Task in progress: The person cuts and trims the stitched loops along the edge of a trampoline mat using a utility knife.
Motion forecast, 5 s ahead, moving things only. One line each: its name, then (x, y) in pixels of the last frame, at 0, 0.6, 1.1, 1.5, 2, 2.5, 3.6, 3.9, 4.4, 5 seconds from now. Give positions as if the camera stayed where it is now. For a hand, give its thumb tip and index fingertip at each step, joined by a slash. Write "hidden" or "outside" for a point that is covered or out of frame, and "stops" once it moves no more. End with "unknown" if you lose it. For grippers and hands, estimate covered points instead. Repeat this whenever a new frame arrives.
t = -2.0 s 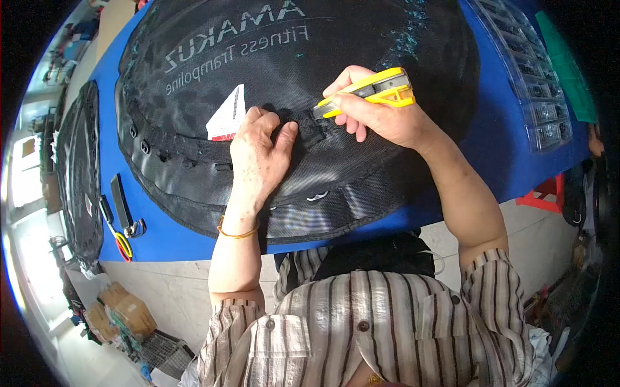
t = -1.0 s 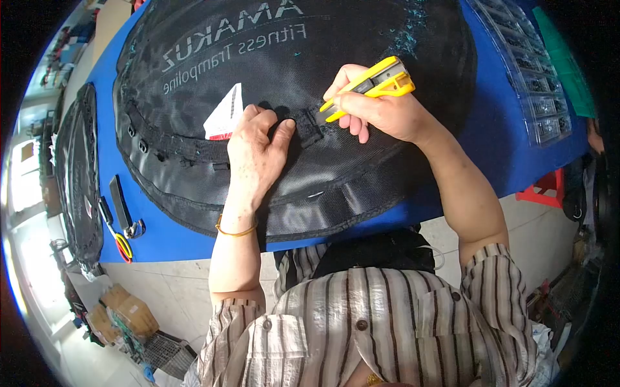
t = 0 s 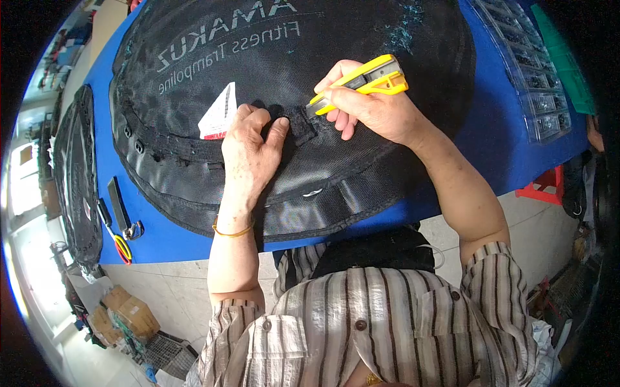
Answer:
left hand: (283, 123)/(270, 126) (284, 123)/(270, 125) (285, 122)/(270, 125) (283, 124)/(268, 126) (281, 124)/(267, 125) (309, 149)/(296, 128) (300, 136)/(291, 129) (298, 131)/(287, 128) (298, 131)/(291, 124) (307, 138)/(295, 124)
right hand: (326, 92)/(324, 97) (326, 92)/(325, 96) (328, 94)/(323, 96) (325, 97)/(322, 101) (332, 98)/(328, 104) (337, 85)/(329, 91) (336, 84)/(330, 91) (333, 85)/(330, 91) (326, 94)/(328, 93) (332, 87)/(323, 81)

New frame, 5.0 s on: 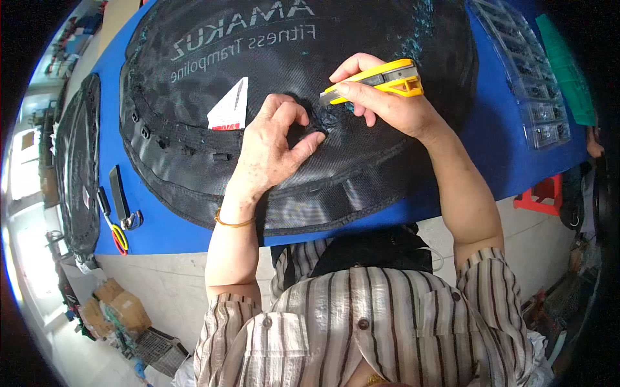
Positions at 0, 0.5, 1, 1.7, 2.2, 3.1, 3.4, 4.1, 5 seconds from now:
yellow utility knife: (374, 82) (374, 85) (375, 89) (372, 93) (376, 127) (372, 140) (375, 139) (371, 139) (360, 156)
left hand: (315, 136)/(304, 121) (313, 132)/(307, 120) (305, 127)/(298, 121) (306, 126)/(298, 121) (306, 126)/(300, 120) (307, 124)/(300, 118) stops
right hand: (343, 87)/(334, 82) (341, 90)/(333, 88) (340, 96)/(332, 95) (337, 101)/(333, 99) (338, 126)/(336, 116) (343, 132)/(340, 118) (344, 132)/(339, 121) (342, 130)/(341, 115) (330, 141)/(334, 126)

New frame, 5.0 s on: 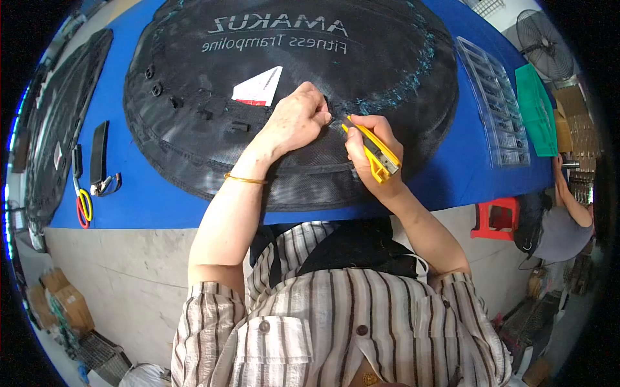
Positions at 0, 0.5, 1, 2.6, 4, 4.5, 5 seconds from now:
yellow utility knife: (373, 149) (369, 153) (377, 144) (389, 143) (394, 120) (404, 120) (404, 120)
right hand: (350, 133)/(356, 122) (345, 140)/(349, 130) (355, 130)/(356, 119) (368, 127)/(365, 118) (400, 116)/(393, 99) unknown

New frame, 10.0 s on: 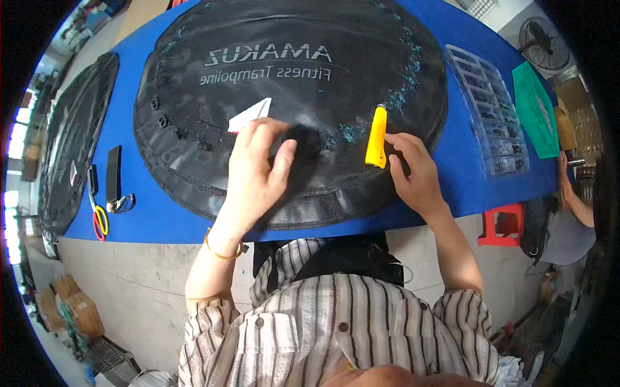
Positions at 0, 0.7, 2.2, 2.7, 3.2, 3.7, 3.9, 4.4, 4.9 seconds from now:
yellow utility knife: (377, 137) (377, 137) (377, 137) (377, 137) (388, 128) (401, 126) (420, 122) (378, 135) (377, 130)
left hand: (290, 144)/(285, 129) (302, 134)/(293, 130) (316, 150)/(305, 144) (332, 143)/(323, 134) (324, 143)/(319, 137) (322, 143)/(316, 138) (322, 145)/(313, 141) stops
right hand: (397, 156)/(391, 139) (391, 151)/(370, 137) (396, 151)/(391, 127) (405, 136)/(396, 114) (395, 133)/(383, 120) (397, 132)/(402, 114) (403, 121)/(415, 106) (365, 141)/(364, 101) (357, 131)/(358, 117)

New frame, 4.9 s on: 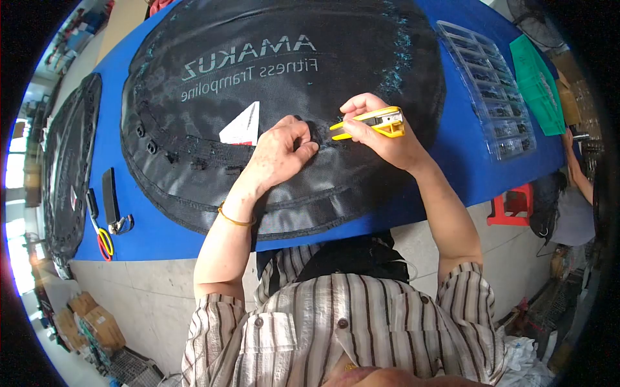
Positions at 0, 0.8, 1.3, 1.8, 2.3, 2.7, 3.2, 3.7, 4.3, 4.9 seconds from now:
yellow utility knife: (370, 125) (401, 143) (370, 86) (404, 81) (387, 81) (383, 82) (377, 81) (378, 88) (379, 88) (383, 90)
left hand: (314, 147)/(301, 147) (315, 141)/(292, 138) (319, 143)/(306, 138) (318, 130)/(311, 132) (323, 133)/(311, 129) (321, 136)/(312, 134) stops
right hand: (347, 129)/(347, 112) (376, 116)/(368, 107) (342, 82)/(337, 70) (362, 86)/(360, 90) (347, 101)/(351, 102) (350, 105)/(344, 109) (353, 98)/(346, 104) (347, 107)/(344, 111) (345, 105)/(338, 113) (346, 107)/(342, 118)

